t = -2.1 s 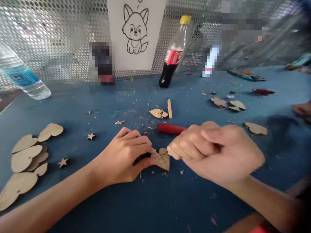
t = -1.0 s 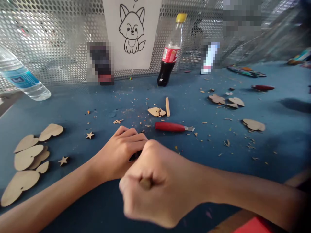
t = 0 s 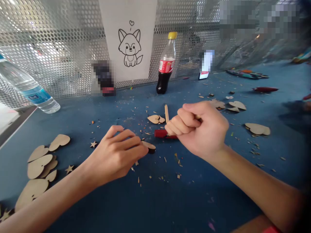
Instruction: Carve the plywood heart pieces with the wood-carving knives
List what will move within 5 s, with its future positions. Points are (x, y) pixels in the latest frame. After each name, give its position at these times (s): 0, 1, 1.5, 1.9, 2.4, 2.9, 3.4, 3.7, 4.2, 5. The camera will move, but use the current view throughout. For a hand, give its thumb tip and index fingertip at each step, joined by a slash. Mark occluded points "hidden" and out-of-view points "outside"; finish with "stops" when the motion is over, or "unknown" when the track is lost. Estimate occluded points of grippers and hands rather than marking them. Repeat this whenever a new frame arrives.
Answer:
small carved plywood heart: (148, 146) (149, 150) (148, 150) (147, 152) stops
wooden-handled carving knife: (185, 126) (182, 116) (168, 120) (175, 111) (163, 130) stops
left hand: (140, 148)/(142, 151) (144, 143)/(147, 137) (145, 153)/(144, 144) (153, 160)/(142, 148) (152, 162)/(138, 152) (152, 163)/(137, 153) (152, 162)/(138, 152) stops
right hand: (182, 105)/(202, 125) (168, 113)/(168, 127) (180, 98)/(163, 122) (165, 108)/(163, 115) (149, 127)/(154, 135) (150, 132)/(153, 138) (151, 125)/(155, 134) (153, 127)/(157, 135) (151, 128)/(155, 135) (152, 132)/(155, 139)

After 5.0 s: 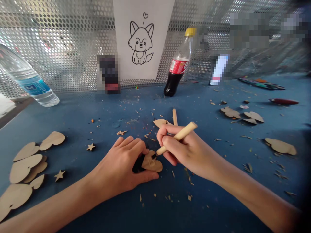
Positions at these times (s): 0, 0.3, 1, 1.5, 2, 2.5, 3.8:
small carved plywood heart: (152, 162) (152, 162) (152, 162) (152, 163) (152, 162) hidden (148, 156)
wooden-handled carving knife: (174, 139) (181, 142) (178, 152) (178, 138) (180, 143) (195, 132) (196, 133)
left hand: (155, 174)/(143, 160) (155, 174)/(143, 161) (156, 173)/(143, 161) (154, 175)/(144, 161) (153, 174)/(146, 159) (142, 153)/(154, 147) (143, 162)/(152, 143)
right hand: (160, 140)/(165, 148) (164, 142)/(170, 153) (159, 155)/(168, 163) (167, 140)/(169, 148) (163, 144)/(168, 153) (174, 130)/(177, 142) (174, 131)/(180, 143)

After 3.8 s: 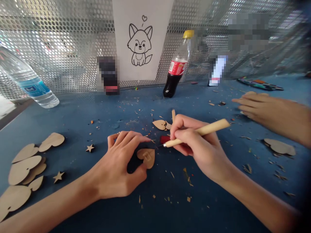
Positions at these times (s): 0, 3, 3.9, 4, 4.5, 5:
small carved plywood heart: (147, 157) hidden hidden hidden (151, 164) (152, 164)
wooden-handled carving knife: (194, 134) hidden hidden hidden (162, 155) (181, 142)
right hand: (172, 132)/(179, 144) (106, 155)/(138, 148) (102, 117)/(133, 130) unknown

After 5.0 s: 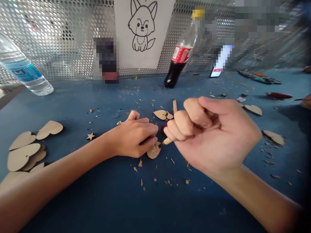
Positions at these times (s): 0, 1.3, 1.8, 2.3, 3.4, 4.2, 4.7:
wooden-handled carving knife: (187, 127) hidden hidden hidden (186, 130) (173, 128) (176, 129)
left hand: (155, 139)/(148, 143) (203, 74)/(214, 121) (204, 89)/(215, 130) (190, 97)/(194, 113) (152, 163)/(158, 160) (152, 165)/(156, 163) (153, 164)/(153, 165)
right hand: (196, 98)/(212, 126) (171, 105)/(186, 131) (180, 110)/(190, 135) (190, 106)/(197, 132) (205, 103)/(209, 128) (179, 101)/(188, 124) (189, 106)/(195, 120)

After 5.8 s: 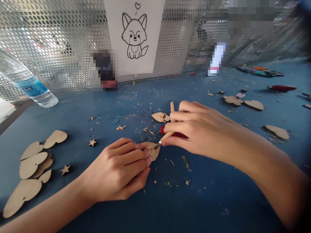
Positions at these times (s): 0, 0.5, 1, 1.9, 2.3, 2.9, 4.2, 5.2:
small carved plywood heart: (153, 151) (153, 151) (153, 152) (154, 152) (155, 152) (150, 153) (142, 156) (147, 169)
wooden-handled carving knife: (168, 135) (169, 135) (169, 135) (168, 137) (170, 133) (168, 142) (152, 154) hidden
left hand: (149, 167)/(154, 165) (148, 166)/(154, 166) (148, 166)/(154, 166) (148, 165)/(154, 166) (146, 159)/(155, 154) (150, 161)/(145, 154) (148, 167)/(141, 150) (154, 187)/(148, 161)
right hand: (163, 138)/(169, 138) (162, 138)/(162, 146) (159, 138)/(160, 144) (160, 142)/(162, 148) (162, 129)/(163, 135) (163, 139)/(162, 148) (176, 144)/(173, 155) (171, 164)/(174, 175)

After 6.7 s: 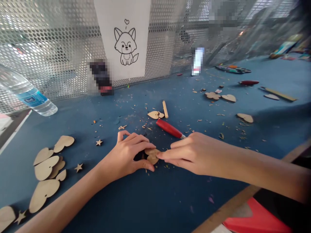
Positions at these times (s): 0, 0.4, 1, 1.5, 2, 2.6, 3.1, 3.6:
wooden-handled carving knife: hidden hidden hidden (172, 158) (176, 158) (174, 161) (180, 148) (168, 109)
left hand: (158, 170)/(155, 149) (157, 172)/(155, 151) (157, 172)/(155, 150) (157, 171)/(154, 149) (157, 171)/(154, 150) (158, 172)/(155, 150) (158, 171)/(154, 149) (156, 164)/(159, 160)

